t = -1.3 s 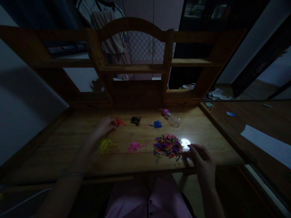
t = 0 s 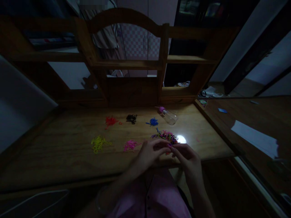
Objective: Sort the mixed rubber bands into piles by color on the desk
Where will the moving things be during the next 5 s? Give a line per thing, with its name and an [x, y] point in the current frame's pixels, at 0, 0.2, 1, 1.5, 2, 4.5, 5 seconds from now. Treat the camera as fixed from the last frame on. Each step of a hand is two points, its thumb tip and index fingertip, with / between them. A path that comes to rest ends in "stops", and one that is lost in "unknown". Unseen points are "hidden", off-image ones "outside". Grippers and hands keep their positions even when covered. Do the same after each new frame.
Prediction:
bunch of magenta rubber bands: [170, 145] [160, 150] [154, 152] [153, 151] [153, 151] [108, 122] [108, 122]
left hand: [170, 149]/[171, 144] [162, 151]/[162, 150] [153, 151]/[154, 150] [153, 151]/[154, 149] [153, 150]/[154, 150] [99, 108]/[113, 107] [154, 158]/[154, 145]
right hand: [173, 149]/[173, 148] [170, 149]/[169, 147] [171, 128]/[171, 129] [169, 130]/[165, 129] [167, 132]/[163, 132] [184, 137]/[182, 135] [175, 160]/[181, 161]

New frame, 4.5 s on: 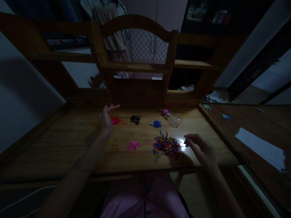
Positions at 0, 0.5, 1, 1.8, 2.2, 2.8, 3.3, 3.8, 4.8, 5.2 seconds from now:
bunch of blue rubber bands: hidden hidden hidden hidden hidden [157, 160] [146, 154] stops
left hand: [107, 107]/[119, 107] [156, 159]/[157, 147] [156, 155]/[158, 148] [155, 151]/[155, 148] [158, 148]/[158, 144] [157, 153]/[160, 151] [147, 148]/[148, 148] [148, 148]/[150, 148] [143, 148]/[145, 145] [144, 148]/[148, 143]
right hand: [188, 140]/[186, 138] [178, 163]/[183, 165] [183, 154]/[183, 155] [179, 146]/[177, 145] [181, 146]/[181, 146] [171, 157]/[166, 154] [161, 145]/[155, 141] [163, 143]/[161, 141] [160, 143]/[158, 143] [161, 142]/[160, 142]

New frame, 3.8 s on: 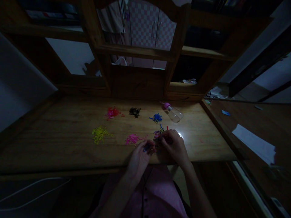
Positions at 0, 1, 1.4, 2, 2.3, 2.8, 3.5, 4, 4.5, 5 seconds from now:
bunch of blue rubber bands: [147, 148] [145, 147] [145, 147] [147, 147] [148, 147] hidden hidden [151, 150] [148, 149] [148, 117]
left hand: [148, 142]/[150, 143] [142, 142]/[145, 140] [144, 142]/[148, 138] [146, 142]/[150, 138] [148, 143]/[150, 137] [152, 144]/[154, 137] [153, 146]/[153, 139] [153, 151]/[155, 143] [148, 147]/[151, 138] [144, 107]/[154, 109]
right hand: [164, 138]/[162, 136] [160, 138]/[158, 137] [162, 137]/[161, 137] [155, 141]/[152, 140] [155, 140]/[152, 139] [163, 137]/[160, 137] [162, 142]/[158, 137] [158, 150]/[155, 150] [161, 148]/[156, 145] [184, 138]/[182, 134]

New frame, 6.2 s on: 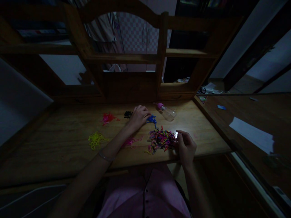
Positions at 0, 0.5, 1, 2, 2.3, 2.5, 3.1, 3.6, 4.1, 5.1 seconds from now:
yellow rubber band: hidden hidden hidden hidden hidden [149, 149] [137, 143] [95, 139] hidden hidden
left hand: [151, 116]/[152, 116] [146, 146]/[146, 146] [146, 148]/[148, 146] [147, 154]/[153, 154] [146, 155]/[155, 149] [145, 152]/[152, 150] [136, 140]/[137, 139] [95, 139]/[93, 137] [89, 137]/[91, 133] [150, 147]/[153, 149]

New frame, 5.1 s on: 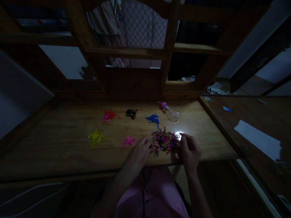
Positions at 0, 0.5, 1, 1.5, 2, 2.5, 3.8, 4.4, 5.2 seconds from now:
yellow rubber band: hidden [154, 146] [154, 143] [155, 143] [109, 137] hidden hidden hidden hidden
left hand: [152, 149]/[155, 151] [150, 146]/[151, 147] [150, 145]/[156, 141] [153, 144]/[155, 144] [110, 137]/[108, 138] [106, 136]/[103, 137] [153, 148]/[154, 143] [150, 147]/[156, 142] [151, 145]/[155, 145]

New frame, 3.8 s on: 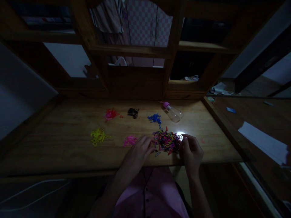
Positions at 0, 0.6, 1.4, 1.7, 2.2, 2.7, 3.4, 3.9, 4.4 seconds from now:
left hand: [154, 148]/[156, 143] [151, 147]/[157, 142] [152, 145]/[157, 145] [155, 142]/[156, 138] [155, 143]/[157, 139] [157, 144]/[155, 139] [160, 145]/[159, 146] [156, 143]/[165, 144] [153, 140]/[160, 139]
right hand: [185, 139]/[183, 137] [184, 139]/[182, 137] [185, 139]/[183, 137] [185, 139]/[183, 137] [178, 145]/[177, 140] [173, 145]/[169, 141] [177, 142]/[175, 139] [179, 141]/[178, 137] [169, 148]/[162, 144]

